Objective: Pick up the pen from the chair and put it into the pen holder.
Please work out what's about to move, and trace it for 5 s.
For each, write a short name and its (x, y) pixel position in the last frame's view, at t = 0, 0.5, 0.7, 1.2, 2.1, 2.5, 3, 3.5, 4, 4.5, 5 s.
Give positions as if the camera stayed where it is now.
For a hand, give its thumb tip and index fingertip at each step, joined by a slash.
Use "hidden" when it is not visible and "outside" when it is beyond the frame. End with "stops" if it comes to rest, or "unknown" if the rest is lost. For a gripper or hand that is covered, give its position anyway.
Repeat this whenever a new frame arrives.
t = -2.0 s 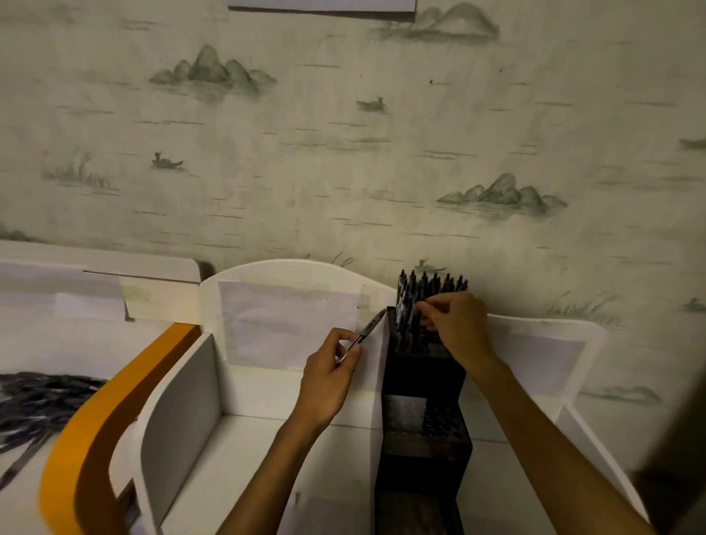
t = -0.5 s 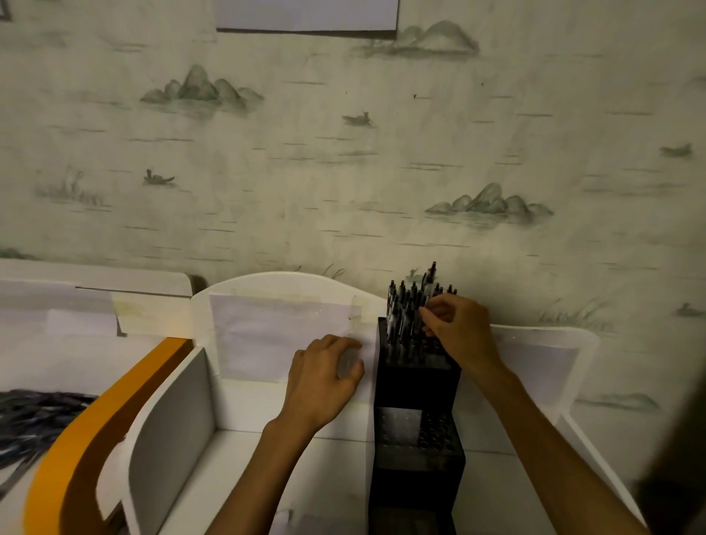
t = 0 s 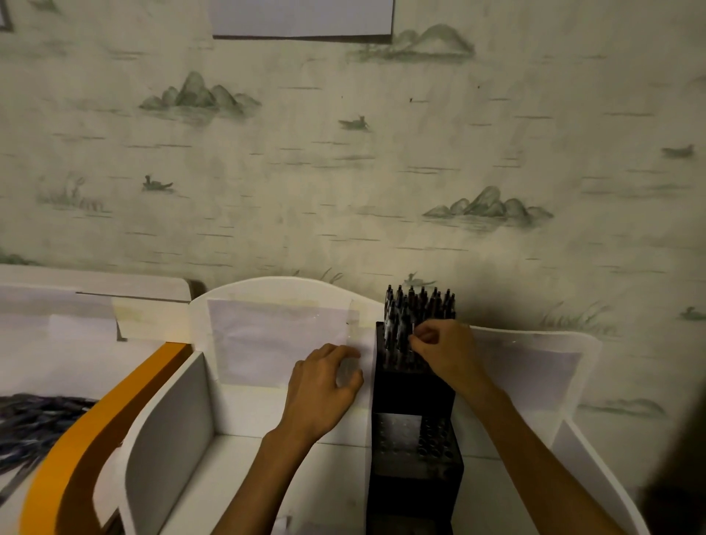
left hand: (360, 366)/(359, 353) (357, 380)/(358, 366) (336, 388)/(335, 371) (161, 450)/(169, 423) outside outside outside outside/(14, 422) (32, 441)/(48, 427) (36, 446)/(51, 427) (53, 457)/(81, 432)
right hand: (407, 338)/(409, 336) (417, 348)/(422, 347) (386, 371)/(386, 366) (229, 419)/(226, 413) outside outside outside (33, 432)/(29, 425) (59, 426)/(59, 421) (72, 424)/(72, 421) (75, 420)/(76, 416)

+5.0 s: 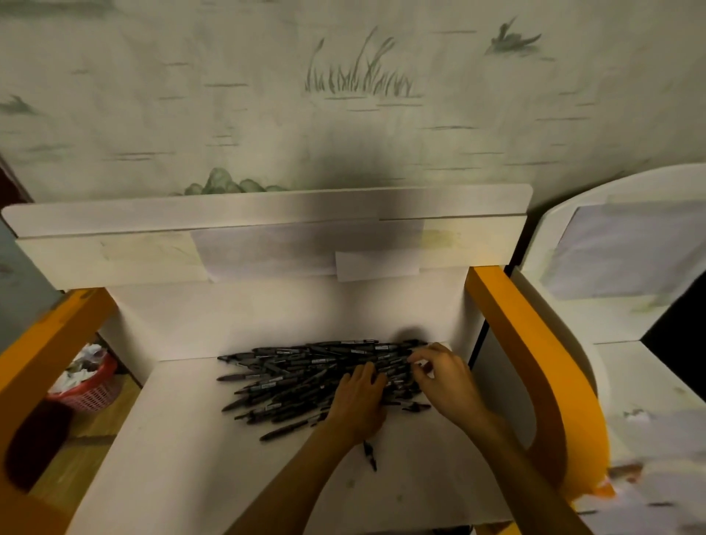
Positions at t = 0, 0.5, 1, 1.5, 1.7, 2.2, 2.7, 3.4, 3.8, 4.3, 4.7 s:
bunch of black pens: hidden hidden (364, 378) (370, 417) (376, 405) (281, 374) (220, 399) (210, 402) (211, 400) (264, 367) (448, 378)
left hand: (380, 402)/(383, 374) (378, 389)/(381, 370) (351, 393)/(349, 365) (356, 414)/(363, 404) (360, 401)/(364, 387) (286, 384)/(284, 389) (251, 409)/(239, 398) (243, 410)/(230, 413) (239, 408)/(234, 402) (287, 375)/(279, 364) (469, 421)/(457, 426)
right hand: (416, 364)/(408, 360) (427, 361)/(418, 359) (418, 365)/(410, 362) (414, 367)/(409, 368) (416, 365)/(409, 363) (365, 363)/(360, 357) (324, 376)/(318, 371) (324, 384)/(318, 378) (322, 384)/(315, 378) (361, 382)/(353, 372) (542, 427)/(528, 414)

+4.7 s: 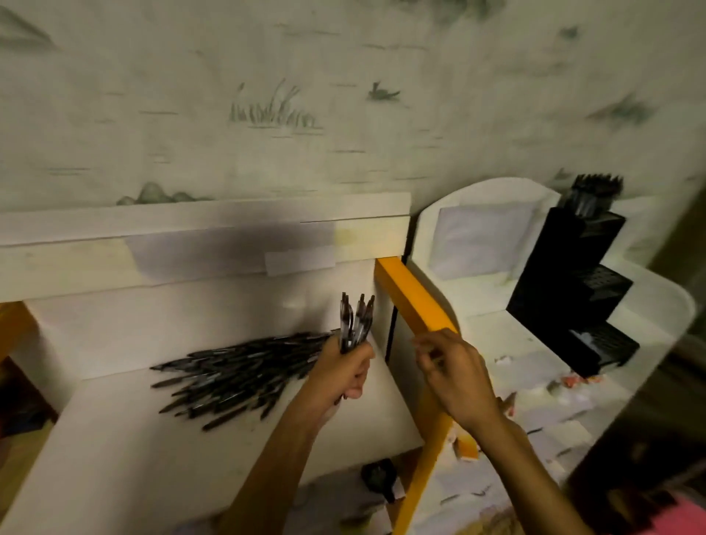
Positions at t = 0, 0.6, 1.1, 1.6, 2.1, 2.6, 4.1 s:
bunch of black pens: (354, 325) (574, 314) (602, 269) (610, 238) (619, 212) (600, 217) (608, 209)
black pen: hidden hidden hidden hidden (635, 211) (635, 173) hidden
left hand: (372, 355)/(362, 357) (601, 324)/(593, 331) (625, 274)/(620, 283) (619, 250)/(625, 257) (635, 217)/(633, 222) (605, 230)/(610, 228) (620, 210)/(619, 217)
right hand: (420, 351)/(410, 344) (641, 350)/(627, 339) (669, 299)/(657, 292) (646, 243)/(638, 241) (638, 209)/(636, 210) (637, 173)/(632, 177) (624, 198)/(618, 202)

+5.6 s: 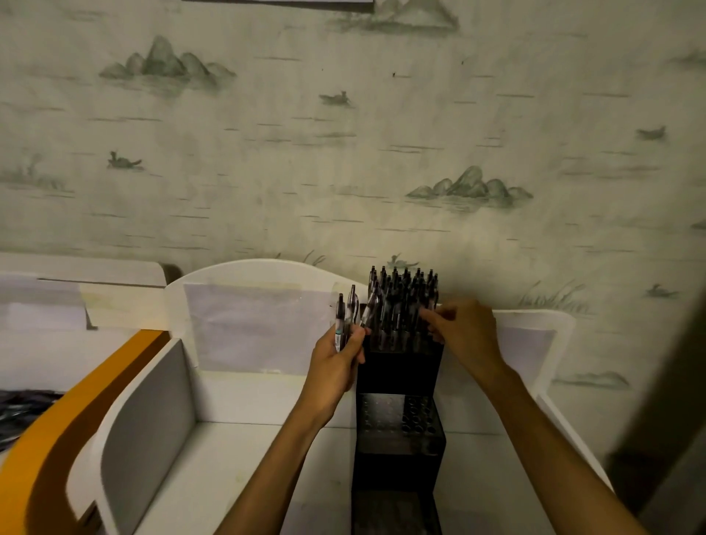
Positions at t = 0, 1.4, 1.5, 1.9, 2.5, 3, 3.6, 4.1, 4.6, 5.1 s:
bunch of black pens: (351, 317) (336, 314) (334, 315) (336, 320) (347, 329) (341, 350) hidden hidden hidden hidden
black pen: hidden (448, 287) (445, 291) (437, 309) (439, 314) hidden hidden hidden hidden hidden
black pen: hidden hidden hidden hidden (364, 311) (371, 336) (381, 344) (371, 369) (367, 387) (367, 387)
black pen: hidden hidden hidden hidden hidden hidden (325, 358) (323, 367) (330, 361) (352, 371)
left hand: (358, 326)/(367, 337) (337, 322)/(352, 319) (336, 322)/(348, 323) (338, 327)/(349, 325) (351, 330)/(366, 329) (357, 348)/(372, 360) (336, 368)/(341, 376) (324, 376)/(331, 391) (333, 375)/(336, 387) (356, 374)/(360, 375)
right hand: (421, 309)/(426, 324) (452, 274)/(454, 272) (449, 281)/(451, 277) (435, 302)/(436, 303) (436, 310)/(439, 323) (380, 332)/(378, 331) (401, 326)/(399, 324) (378, 351)/(379, 346) (367, 374)/(372, 380) (366, 361)/(365, 360)

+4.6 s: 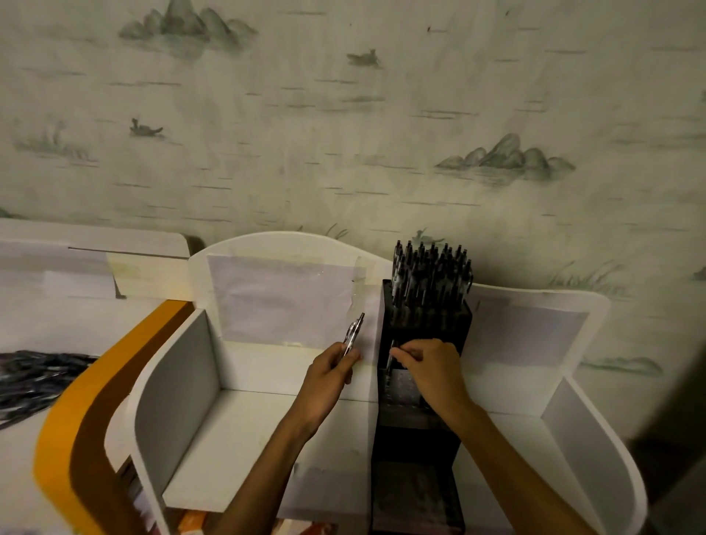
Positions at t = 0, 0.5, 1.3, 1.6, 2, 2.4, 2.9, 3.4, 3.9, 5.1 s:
black pen: (353, 335) (375, 346) (410, 346) (404, 353) (402, 361) (402, 367) hidden hidden hidden hidden
left hand: (355, 349)/(359, 361) (379, 349)/(384, 350) (374, 362)/(372, 346) (375, 368)/(372, 347) (375, 371)/(372, 348) (369, 378)/(366, 355) (287, 405)/(280, 373) outside/(5, 450) outside outside
right hand: (390, 350)/(394, 355) (390, 336)/(389, 336) (419, 324)/(418, 322) (410, 332)/(409, 329) (405, 338)/(404, 345) (409, 357)/(409, 362) (312, 398)/(308, 376) (33, 470)/(39, 445) outside (9, 403)/(21, 392)

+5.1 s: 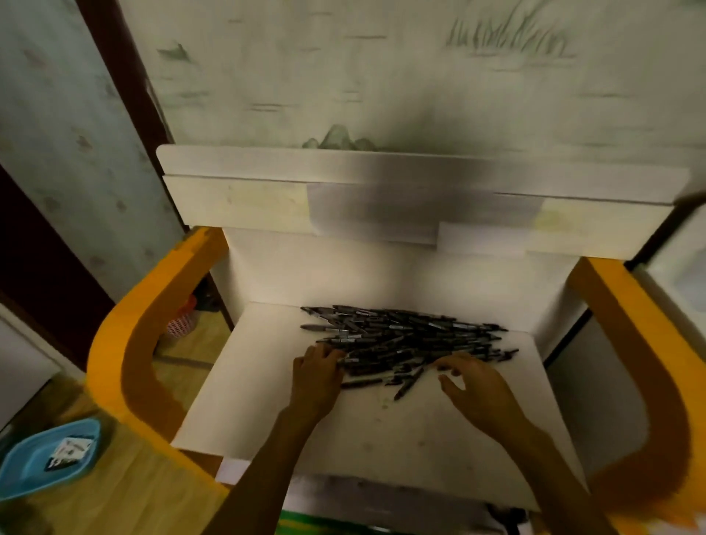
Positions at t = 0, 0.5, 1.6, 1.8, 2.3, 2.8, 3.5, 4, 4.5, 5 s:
bunch of black pens: hidden hidden hidden hidden hidden (376, 341) (309, 344) (410, 358) (419, 377) (359, 351)
left hand: (341, 363)/(345, 352) (336, 357)/(338, 355) (368, 373)/(371, 359) (387, 369)/(381, 346) (380, 360)/(378, 341) (365, 353)/(363, 343) (319, 345)/(319, 348) (423, 374)/(406, 367) (413, 383)/(406, 370) (370, 363)/(368, 363)
right hand: (439, 376)/(434, 362) (436, 365)/(429, 353) (455, 363)/(448, 349) (458, 361)/(450, 348) (460, 358)/(453, 344) (458, 355)/(451, 343) (419, 342)/(411, 332) (457, 345)/(449, 336) (460, 351)/(452, 342) (445, 343)/(438, 334)

